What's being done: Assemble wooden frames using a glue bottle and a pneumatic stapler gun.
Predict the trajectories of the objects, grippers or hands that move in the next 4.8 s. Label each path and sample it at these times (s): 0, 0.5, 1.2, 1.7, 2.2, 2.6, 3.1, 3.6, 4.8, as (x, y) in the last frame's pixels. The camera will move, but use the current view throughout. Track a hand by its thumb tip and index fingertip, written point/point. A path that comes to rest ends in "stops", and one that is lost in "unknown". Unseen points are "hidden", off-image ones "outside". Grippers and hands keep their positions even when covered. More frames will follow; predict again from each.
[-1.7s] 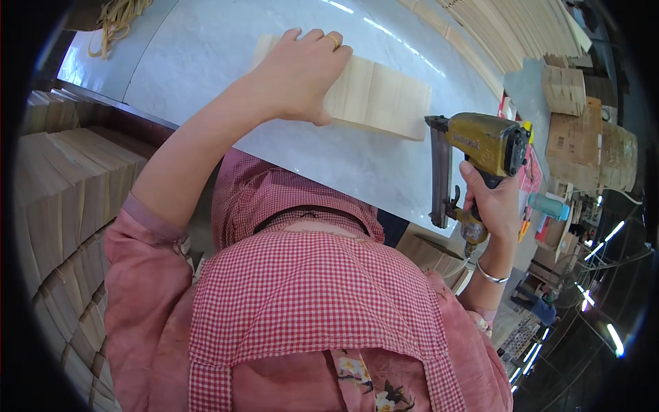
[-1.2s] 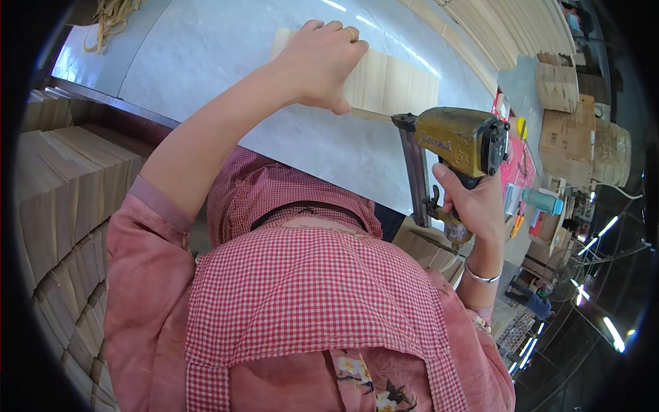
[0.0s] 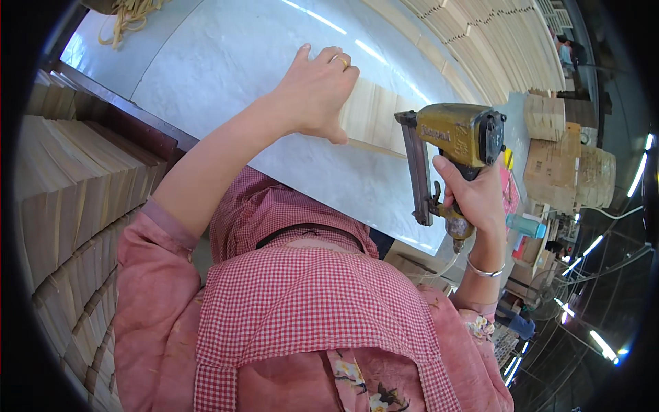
gold pneumatic stapler gun: (453, 154) (444, 117) (440, 111) (483, 162) (462, 191) (471, 191) (426, 180) (393, 164) (392, 123)
wooden box with base panel: (369, 113) (369, 115) (366, 115) (354, 109) (364, 114) (369, 115) (370, 112) (360, 106) (355, 107)
left hand: (335, 126)/(347, 71) (333, 131)/(347, 77) (332, 132)/(348, 77) (289, 131)/(303, 56) (300, 127)/(315, 62) (306, 128)/(323, 65) (311, 131)/(329, 63) (308, 130)/(334, 64) (312, 134)/(331, 55)
right hand: (437, 160)/(444, 160) (426, 123)/(435, 131) (425, 116)/(435, 130) (474, 158)/(476, 164) (452, 189)/(454, 193) (458, 188)/(462, 191) (411, 194)/(422, 181) (367, 181)/(387, 151) (371, 140)/(387, 121)

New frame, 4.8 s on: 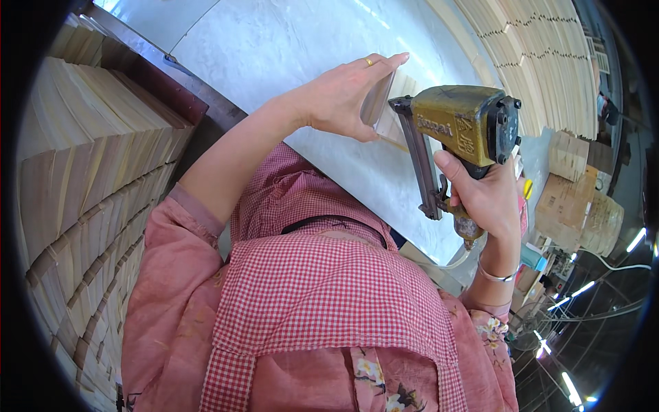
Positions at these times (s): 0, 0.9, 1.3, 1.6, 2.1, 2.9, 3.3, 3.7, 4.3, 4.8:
gold pneumatic stapler gun: (458, 144) (482, 106) (484, 106) (512, 127) (504, 126) (507, 131) (505, 131) (502, 131) (478, 210) (475, 205)
wooden box with base panel: (417, 115) (421, 119) (422, 120) (432, 122) (425, 119) hidden hidden (424, 122) (434, 123) (434, 122)
left hand: (366, 130)/(406, 57) (388, 107)/(368, 65) (387, 107)/(370, 74) (409, 136)/(422, 109) (401, 159)/(418, 135) unknown
right hand: (438, 157)/(451, 140) (460, 116)/(467, 120) (461, 117)/(469, 126) (489, 130)/(492, 141) (475, 133)/(479, 135) (480, 135)/(482, 141) unknown

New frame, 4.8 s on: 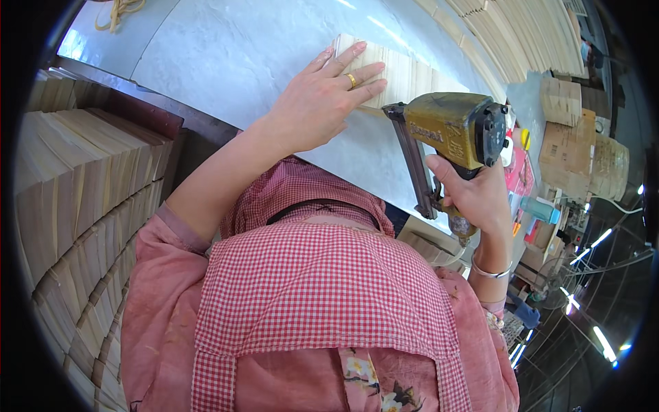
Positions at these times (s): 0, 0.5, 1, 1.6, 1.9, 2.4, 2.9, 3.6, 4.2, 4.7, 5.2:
gold pneumatic stapler gun: (450, 149) (441, 142) (440, 140) (496, 195) (481, 196) (493, 197) stops
wooden box with base panel: (399, 80) (398, 77) (397, 79) (393, 65) (303, 52) (255, 93) (216, 294) hidden hidden hidden hidden
notched wooden strip folding into a frame: hidden hidden hidden (440, 8) (440, 8) (440, 8) hidden hidden outside (448, 30) (407, 46)
left hand: (338, 113)/(381, 80) (339, 114)/(388, 66) (335, 113)/(385, 65) (313, 54)/(299, 53) (226, 104)/(243, 133) (185, 141)/(182, 149) (229, 304)/(230, 298) (194, 264)/(200, 264) (194, 179)/(193, 183) outside (238, 21)/(235, 18)
right hand: (430, 161)/(442, 147) (422, 157)/(434, 139) (425, 156)/(435, 137) (490, 196)/(501, 187) (480, 199)/(490, 195) (458, 119)/(461, 110) (373, 72)/(372, 60) (419, 91)/(422, 76) (474, 73)/(477, 64) (499, 142)/(502, 134) (459, 117)/(461, 110)

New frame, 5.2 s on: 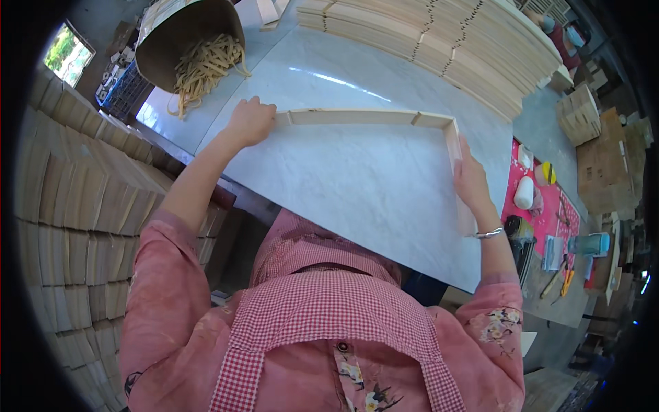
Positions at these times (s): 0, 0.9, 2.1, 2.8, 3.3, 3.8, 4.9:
notched wooden strip folding into a frame: (371, 117) (335, 143) (312, 141) (314, 139) (343, 148) (350, 151) (355, 157)
tan rubber band: hidden hidden hidden (325, 66) (297, 125) (303, 161) (355, 181)
tan rubber band: hidden hidden hidden (304, 88) (329, 106) stops
left hand: (263, 122)/(262, 120) (291, 124)/(292, 121) (300, 182)/(297, 132) (305, 181)/(306, 142) (298, 179)/(291, 128) (300, 176)/(297, 126) (285, 166)/(287, 133)
right hand: (462, 170)/(463, 163) (351, 168)/(361, 163) (261, 83)/(266, 76) (314, 38)/(320, 41) (296, 130)/(296, 133) (294, 199)/(301, 194) (428, 183)/(429, 156)

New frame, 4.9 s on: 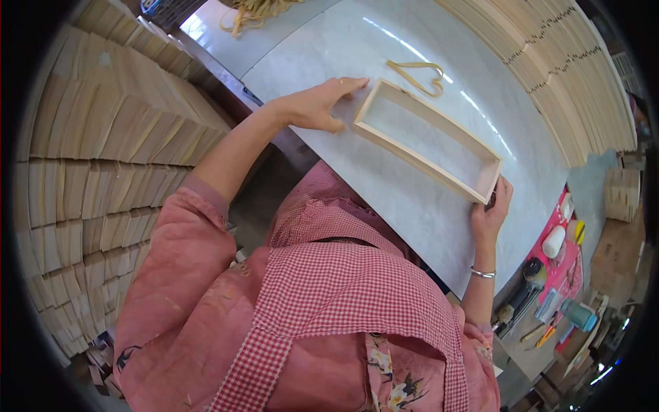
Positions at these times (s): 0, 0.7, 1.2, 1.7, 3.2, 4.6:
tan rubber band: (418, 77) (418, 77) outside hidden hidden hidden
white glue bottle with red nozzle: (554, 241) (554, 241) (554, 241) (559, 238) (428, 135) hidden
left hand: (347, 122)/(361, 87) (351, 92)/(356, 88) (298, 2)/(301, 1) (396, 154)/(419, 138) (417, 201)/(424, 181) (410, 198)/(407, 189)
right hand: (482, 194)/(494, 169) (482, 196)/(492, 172) (507, 205)/(520, 197) (551, 235)/(555, 246) (427, 140)/(454, 123) unknown

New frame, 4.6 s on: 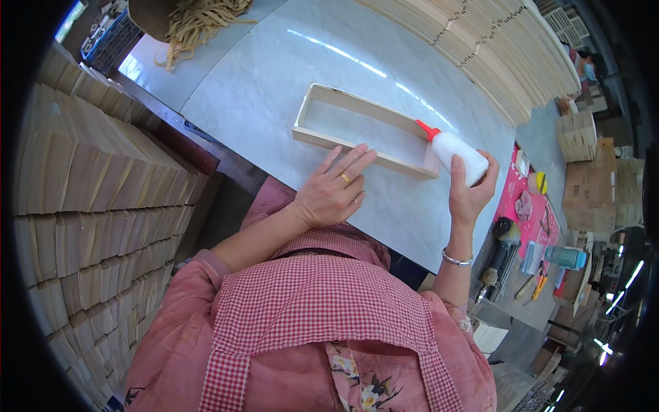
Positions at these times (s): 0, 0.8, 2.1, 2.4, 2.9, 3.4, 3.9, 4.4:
white glue bottle with red nozzle: hidden (477, 194) (409, 176) (444, 196) (475, 214) (524, 196) (519, 202) (519, 202)
left hand: (361, 193)/(357, 185) (360, 193)/(356, 185) (365, 191)/(365, 171) (363, 192)/(362, 172) (361, 190)/(361, 171) (351, 191)/(358, 173) (339, 179)/(347, 163) (343, 181)/(351, 165)

